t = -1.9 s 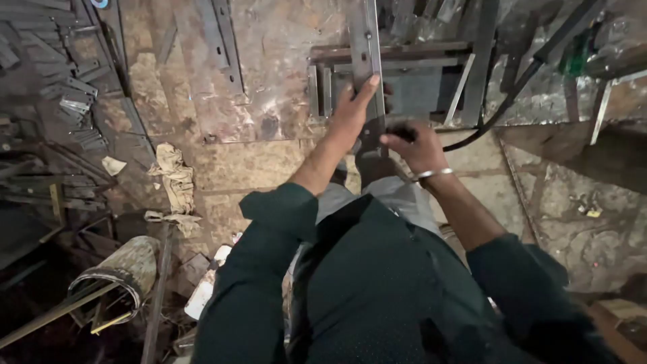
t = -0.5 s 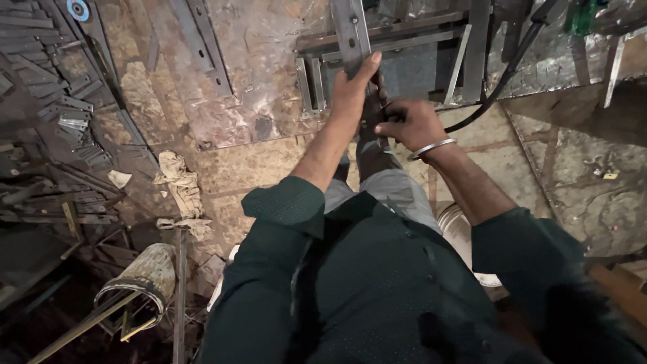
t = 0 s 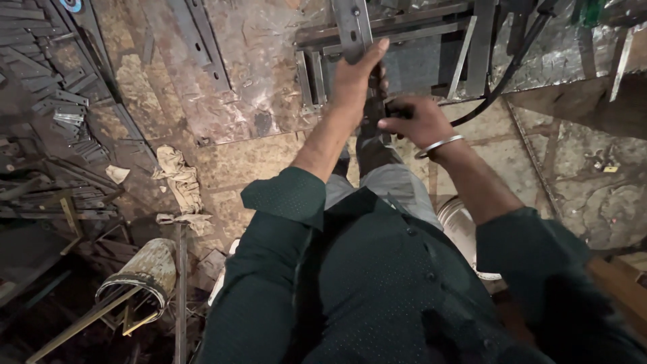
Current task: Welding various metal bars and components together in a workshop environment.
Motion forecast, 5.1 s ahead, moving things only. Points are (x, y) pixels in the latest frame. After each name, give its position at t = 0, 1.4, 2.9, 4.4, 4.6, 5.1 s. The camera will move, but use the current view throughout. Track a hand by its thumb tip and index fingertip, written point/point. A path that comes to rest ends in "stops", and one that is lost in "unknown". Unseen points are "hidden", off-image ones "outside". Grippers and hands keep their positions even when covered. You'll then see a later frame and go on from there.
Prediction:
slotted steel angle bracket: (359, 47) (362, 41) (375, 47) (384, 47) (384, 45) (389, 41)
MIG welding torch: (548, 7) (548, 7) (463, 208) (429, 214) (428, 213) (433, 210)
left hand: (384, 46)/(383, 54) (388, 54)/(385, 65) (392, 49)/(392, 69) (398, 53)/(402, 70) (398, 52)/(402, 64) (401, 46)/(397, 62)
right hand: (383, 124)/(386, 113) (413, 95)/(413, 90) (485, 243)/(479, 235) (454, 244)/(457, 247) (455, 241)/(458, 242) (458, 237)/(465, 227)

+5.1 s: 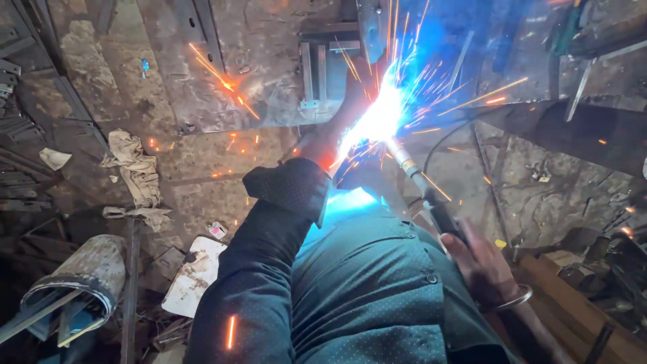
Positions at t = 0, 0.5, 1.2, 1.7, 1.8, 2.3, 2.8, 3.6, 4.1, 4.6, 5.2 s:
slotted steel angle bracket: (374, 42) (371, 36) (275, 25) stops
MIG welding torch: (437, 207) (517, 188) (509, 145) (329, 165) (310, 174) (278, 165) (256, 170) (267, 160) (265, 159) (284, 107) (308, 78)
left hand: (395, 46)/(389, 62) (396, 41)/(393, 68) (225, 158)/(198, 133) (314, 176)/(302, 180) (311, 169)/(303, 171) (263, 218)/(260, 219) (265, 219)/(263, 220) (272, 214)/(274, 220) (270, 212)/(273, 225) (292, 168)/(282, 144) (334, 122)/(323, 89)
right hand: (448, 235)/(452, 225) (514, 219)/(499, 221) (511, 157)/(504, 158) (404, 148)/(416, 154) (388, 149)/(401, 150) (374, 146)/(389, 132) (356, 147)/(375, 136) (367, 141)/(381, 118) (365, 138)/(382, 120) (381, 100)/(390, 101) (398, 106)/(406, 114)

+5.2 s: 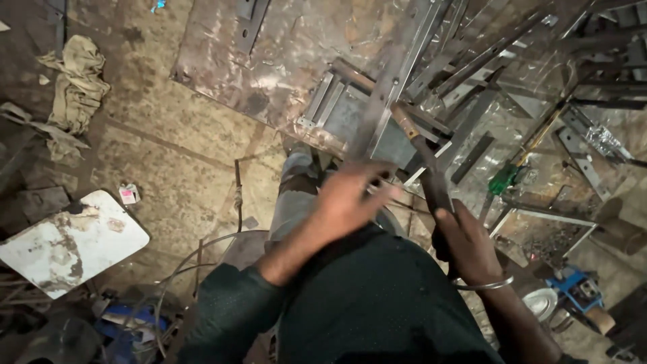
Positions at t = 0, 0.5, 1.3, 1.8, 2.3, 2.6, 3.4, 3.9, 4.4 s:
MIG welding torch: (435, 185) (433, 188) (437, 191) (436, 191) (452, 170) (447, 154) (440, 141) (441, 143) (441, 146)
left hand: (399, 201)/(399, 168) (414, 226)/(423, 183) (417, 227)/(430, 181) (414, 225)/(428, 183) (426, 220)/(445, 163) (434, 214)/(442, 149) (432, 213)/(438, 146) (429, 213)/(439, 150) (429, 216)/(437, 151)
right hand: (441, 210)/(436, 214) (440, 212)/(439, 224) (441, 212)/(437, 211) (441, 215)/(436, 207) (451, 194)/(442, 199) (449, 173)/(435, 186) (438, 165)/(429, 164) (441, 167)/(428, 176) (439, 171)/(432, 163)

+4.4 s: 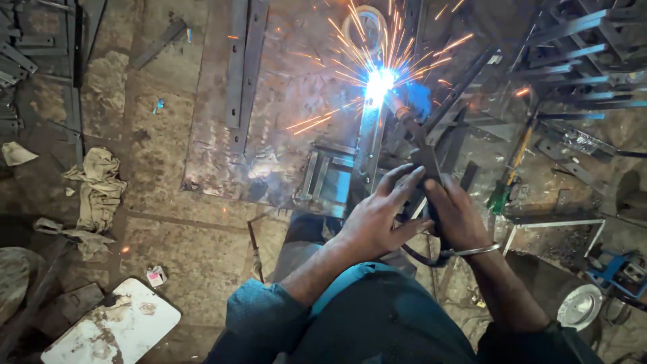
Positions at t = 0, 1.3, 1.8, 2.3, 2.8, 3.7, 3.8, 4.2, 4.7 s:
MIG welding torch: (427, 160) (428, 160) (424, 156) (413, 160) (407, 202) (399, 212) stops
left hand: (427, 226)/(419, 166) (425, 223)/(420, 164) (424, 222)/(418, 163) (423, 221)/(413, 162) (406, 264)/(416, 205) (403, 273)/(410, 214) (402, 273)/(409, 214) (402, 272)/(410, 213) (400, 266)/(409, 210)
right hand: (429, 183)/(424, 177) (433, 178)/(423, 180) (427, 181)/(422, 186) (424, 177)/(415, 180) (429, 218)/(420, 223) (421, 228)/(414, 228) (422, 228)/(415, 229) (421, 229)/(414, 227) (419, 223)/(414, 220)

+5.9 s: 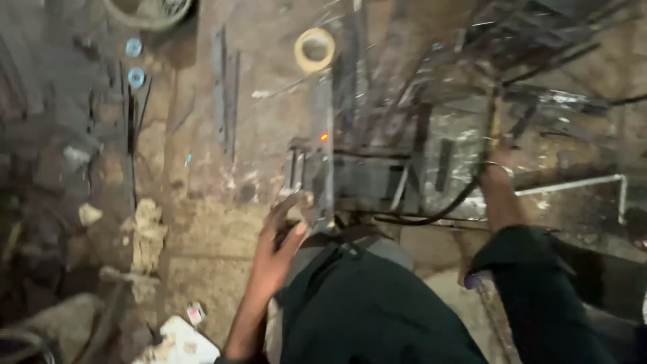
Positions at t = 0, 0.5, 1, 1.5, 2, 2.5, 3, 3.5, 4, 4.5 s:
slotted steel angle bracket: (322, 152) (322, 152) (322, 152) (322, 152) (339, 190) (330, 189) (347, 177) (305, 176) (303, 194) (291, 203)
MIG welding torch: (492, 126) (525, 117) (491, 114) (463, 160) stops
left hand: (303, 228)/(295, 200) (299, 217)/(289, 194) (292, 214)/(283, 193) (282, 173)/(282, 170) (322, 137)/(321, 143) (312, 133)/(311, 141) (293, 124)/(294, 134) (276, 118)/(280, 128) (265, 151)/(286, 163) (303, 189)/(310, 189)
right hand: (505, 132)/(495, 143) (449, 146)/(455, 150) (425, 143)/(443, 141) (384, 203)/(389, 199) (353, 257)/(354, 241) (351, 254)/(350, 241) (376, 239)/(378, 236) (326, 249)/(338, 245) (332, 252)/(336, 247) (345, 261)/(348, 248)

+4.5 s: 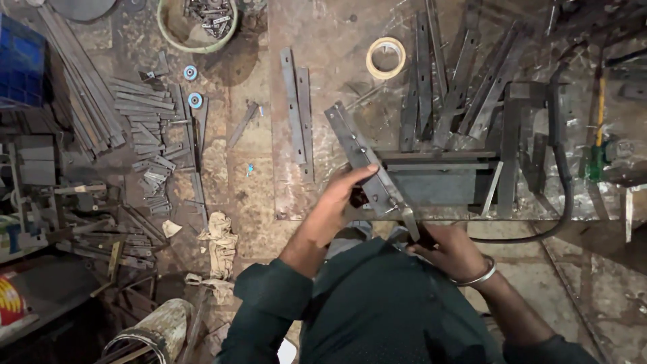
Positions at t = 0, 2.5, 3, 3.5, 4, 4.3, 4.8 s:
slotted steel angle bracket: (366, 164) outside hidden hidden hidden hidden hidden
narrow L-shaped steel bar: (438, 49) (438, 49) (438, 49) (438, 49) (438, 49) outside outside
left hand: (372, 166)/(378, 168) (277, 200)/(296, 194) (326, 138)/(334, 139) (408, 51)/(397, 59) (439, 21)/(428, 26) (438, 20)/(425, 20) outside
right hand: (413, 250)/(417, 236) outside (552, 148)/(578, 136) (484, 213)/(496, 196) (488, 238)/(501, 225) (486, 253)/(500, 239) (490, 212)/(500, 197)

